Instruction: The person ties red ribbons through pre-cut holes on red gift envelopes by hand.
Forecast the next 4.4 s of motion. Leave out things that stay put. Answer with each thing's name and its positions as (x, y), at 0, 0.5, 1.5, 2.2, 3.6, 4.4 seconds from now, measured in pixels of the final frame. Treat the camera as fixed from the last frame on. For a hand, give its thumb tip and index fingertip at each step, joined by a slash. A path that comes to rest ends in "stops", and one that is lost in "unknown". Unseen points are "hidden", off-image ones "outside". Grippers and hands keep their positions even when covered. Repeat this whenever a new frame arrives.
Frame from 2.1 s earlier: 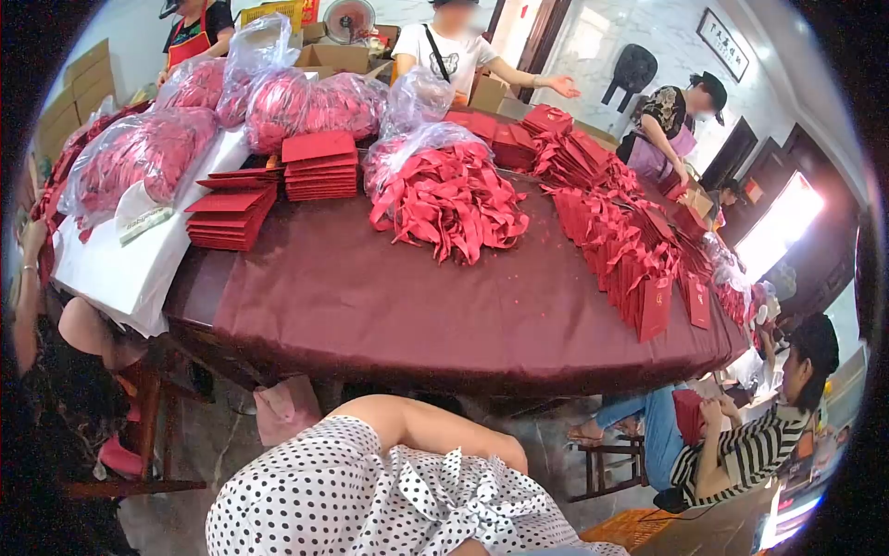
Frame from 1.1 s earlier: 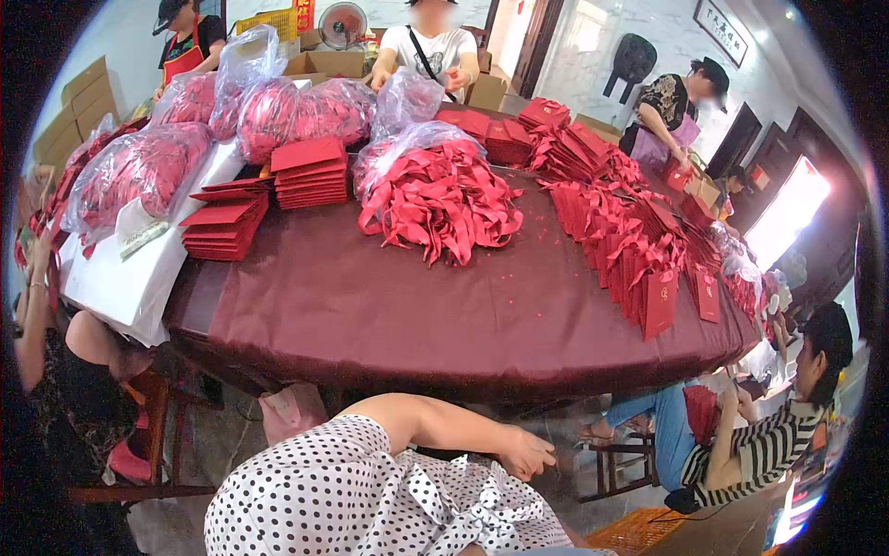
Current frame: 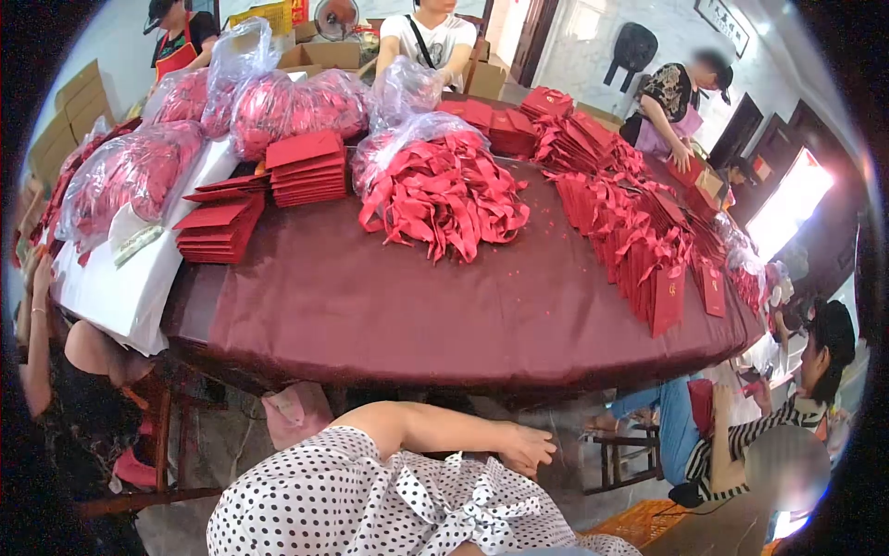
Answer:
stack of red gift envelopes: (307, 175) (307, 175) (317, 180) (317, 164) (458, 300) (446, 310)
red gift envelope with gold logo: (304, 147) (304, 147) (301, 162) (302, 146) (455, 287) (440, 281)
left hand: (527, 474)/(521, 465) (455, 458)/(460, 453) (309, 164)/(302, 160) (302, 157)/(293, 152) (437, 280)/(402, 259) (434, 252)/(422, 222)
right hand: (526, 461)/(534, 449) (540, 489)/(542, 478) (322, 143)/(340, 160) (315, 142)/(325, 140) (480, 273)/(497, 281) (470, 273)/(497, 274)

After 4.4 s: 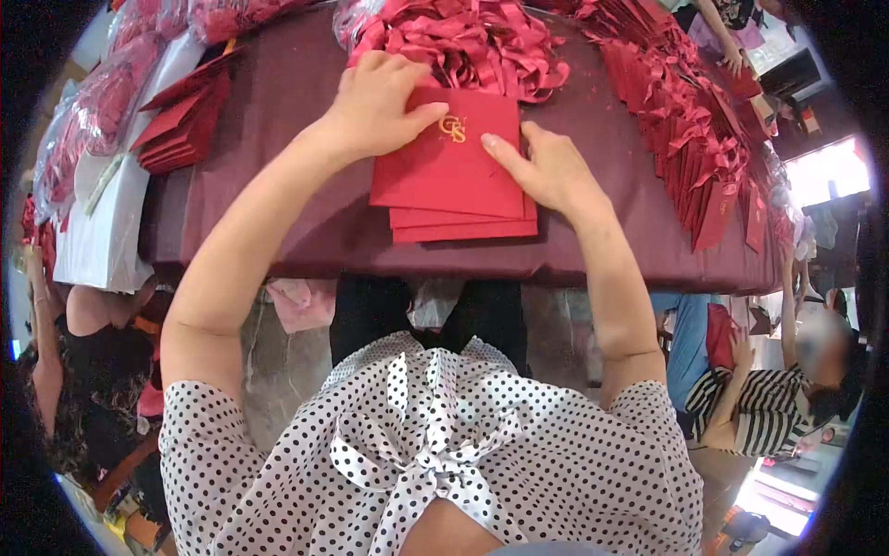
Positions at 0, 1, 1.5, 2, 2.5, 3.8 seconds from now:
red gift envelope with gold logo: (447, 150) (441, 154) (438, 155) (433, 151) (467, 155) (452, 145)
red satin ribbon: hidden hidden hidden hidden (540, 68) (492, 65)
left hand: (439, 110)/(424, 72) (440, 110)/(438, 94) (437, 105)/(432, 90) (440, 91)/(433, 86) (463, 93)/(461, 91) (461, 89)/(459, 85)
right hand: (489, 140)/(526, 144) (543, 85)/(545, 78) (516, 106)/(509, 95) (524, 115)/(525, 110) (591, 64)/(589, 57) (478, 86)/(494, 57)

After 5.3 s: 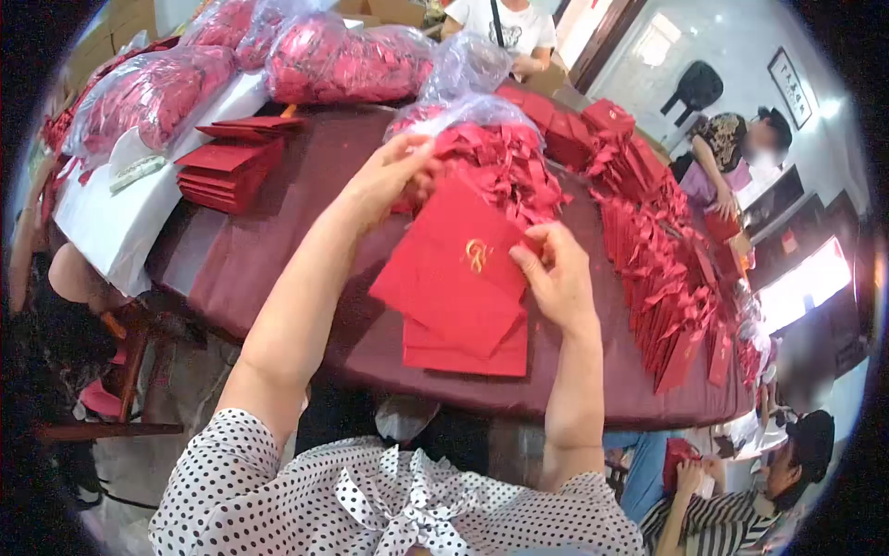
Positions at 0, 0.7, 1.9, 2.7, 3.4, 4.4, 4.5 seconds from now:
red gift envelope with gold logo: (456, 267) (471, 246) (483, 247) (492, 271) (498, 279) (487, 283) (487, 283)
red satin ribbon: (535, 239) (575, 252) (588, 219) (502, 194) (497, 208) hidden hidden
left hand: (427, 146)/(436, 152) (464, 194)/(463, 181) (466, 167)/(449, 181) (477, 189)/(488, 200) (481, 197)/(491, 204) stops
right hand: (515, 250)/(531, 239) (685, 284)/(684, 277) (648, 243)/(627, 225) (512, 199)/(506, 184) (507, 215)/(506, 207) (496, 227)/(495, 220) (493, 233)/(494, 224)

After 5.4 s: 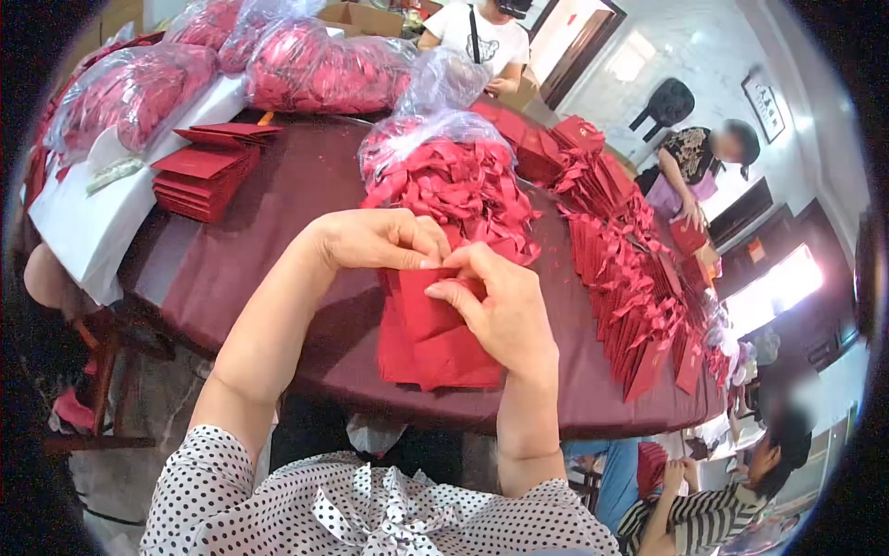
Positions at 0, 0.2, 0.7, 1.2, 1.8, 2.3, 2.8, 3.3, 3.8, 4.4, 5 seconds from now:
red gift envelope with gold logo: (447, 322) (449, 325) (514, 286) (486, 287) (444, 306) (443, 301) (413, 297) (428, 305) (426, 304) (419, 312) (433, 310)
red satin ribbon: hidden hidden (517, 206) (528, 232) (479, 251) hidden hidden hidden hidden hidden hidden
red satin ribbon: hidden hidden hidden hidden hidden hidden (533, 246) (566, 237) (530, 286) (464, 263) (463, 261)
left hand: (431, 277)/(419, 283) (439, 290)/(426, 280) (438, 190)/(456, 206) (426, 167)/(427, 197) (468, 256)/(458, 241) (469, 252)/(454, 244) (447, 222)/(406, 228) (463, 248)/(459, 236) (455, 252)/(440, 243) (443, 264)/(439, 256) (454, 243)/(457, 249)
right hand: (438, 288)/(456, 267) (432, 306)/(461, 279) (512, 277)/(580, 262) (565, 221)/(523, 209) (487, 248)/(478, 240) (616, 231)/(587, 193) (547, 241)/(541, 243) (587, 240)/(576, 241) (518, 232)/(532, 218) (473, 271)/(478, 263) (470, 266)/(476, 261)

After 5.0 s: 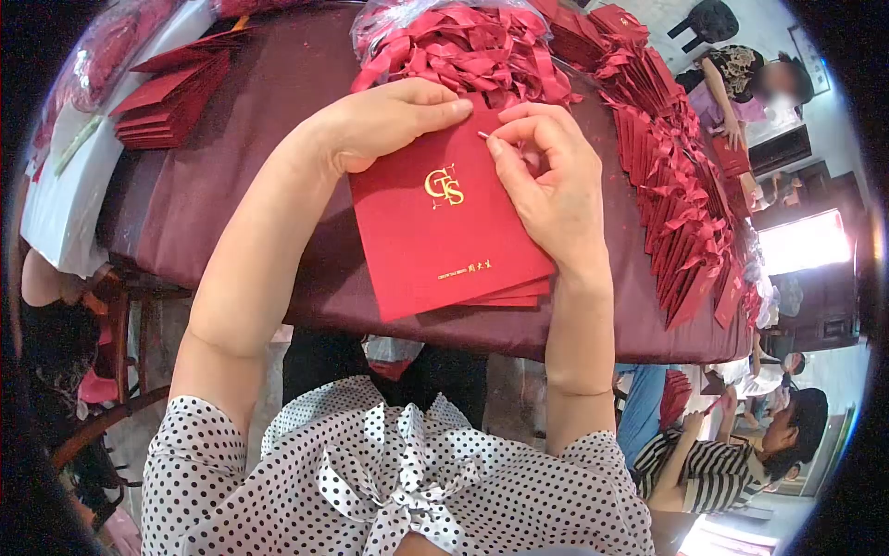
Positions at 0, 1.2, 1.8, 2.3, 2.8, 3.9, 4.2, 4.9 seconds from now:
red gift envelope with gold logo: (447, 208) (415, 239) (441, 243) (474, 235) (457, 187) (476, 203) (475, 196) (463, 201)
red satin ribbon: (489, 138) (473, 142) (472, 113) (492, 125) (539, 146) (554, 225) (557, 208) (533, 189)
left hand: (475, 113)/(479, 124) (437, 142)/(452, 150) (432, 64)/(443, 65) (467, 158)/(454, 140) (449, 105)/(429, 114) (469, 83)/(470, 111) (464, 78)/(463, 103) (446, 117)/(439, 116)
right hand: (499, 145)/(508, 138) (465, 171)/(475, 145) (480, 162)/(512, 147) (497, 141)/(515, 134) (556, 178)/(560, 148) (539, 136)/(524, 111) (571, 226)/(580, 191) (510, 270)/(519, 259)

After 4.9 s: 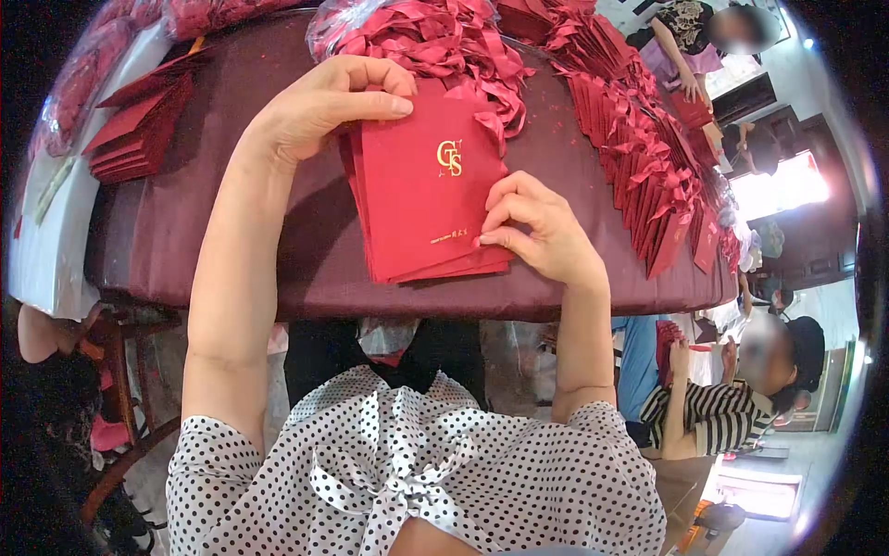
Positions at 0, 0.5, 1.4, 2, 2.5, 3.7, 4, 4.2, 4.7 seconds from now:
red gift envelope with gold logo: (435, 178) (451, 180) (449, 175) (457, 184) (461, 183) (447, 242) (450, 232) (460, 235) (530, 147)
red satin ribbon: (497, 160) (603, 140) (457, 79) (453, 102) (456, 104) (442, 137) (437, 150) (460, 148) (582, 57)
left hand: (410, 106)/(403, 105) (416, 99)/(399, 102) (426, 97)/(422, 104) (436, 93)/(441, 102) (439, 94)/(439, 105) (431, 199)/(425, 182) (395, 133)/(377, 130) (419, 130)/(399, 136) (404, 80)/(436, 64)
right hand: (487, 237)/(494, 225) (733, 176)/(720, 154) (475, 78)/(471, 78) (458, 119)/(457, 112) (461, 122)/(463, 120) (445, 208)/(449, 175) (481, 262)/(510, 202) (484, 271)/(514, 212) (544, 121)/(610, 110)

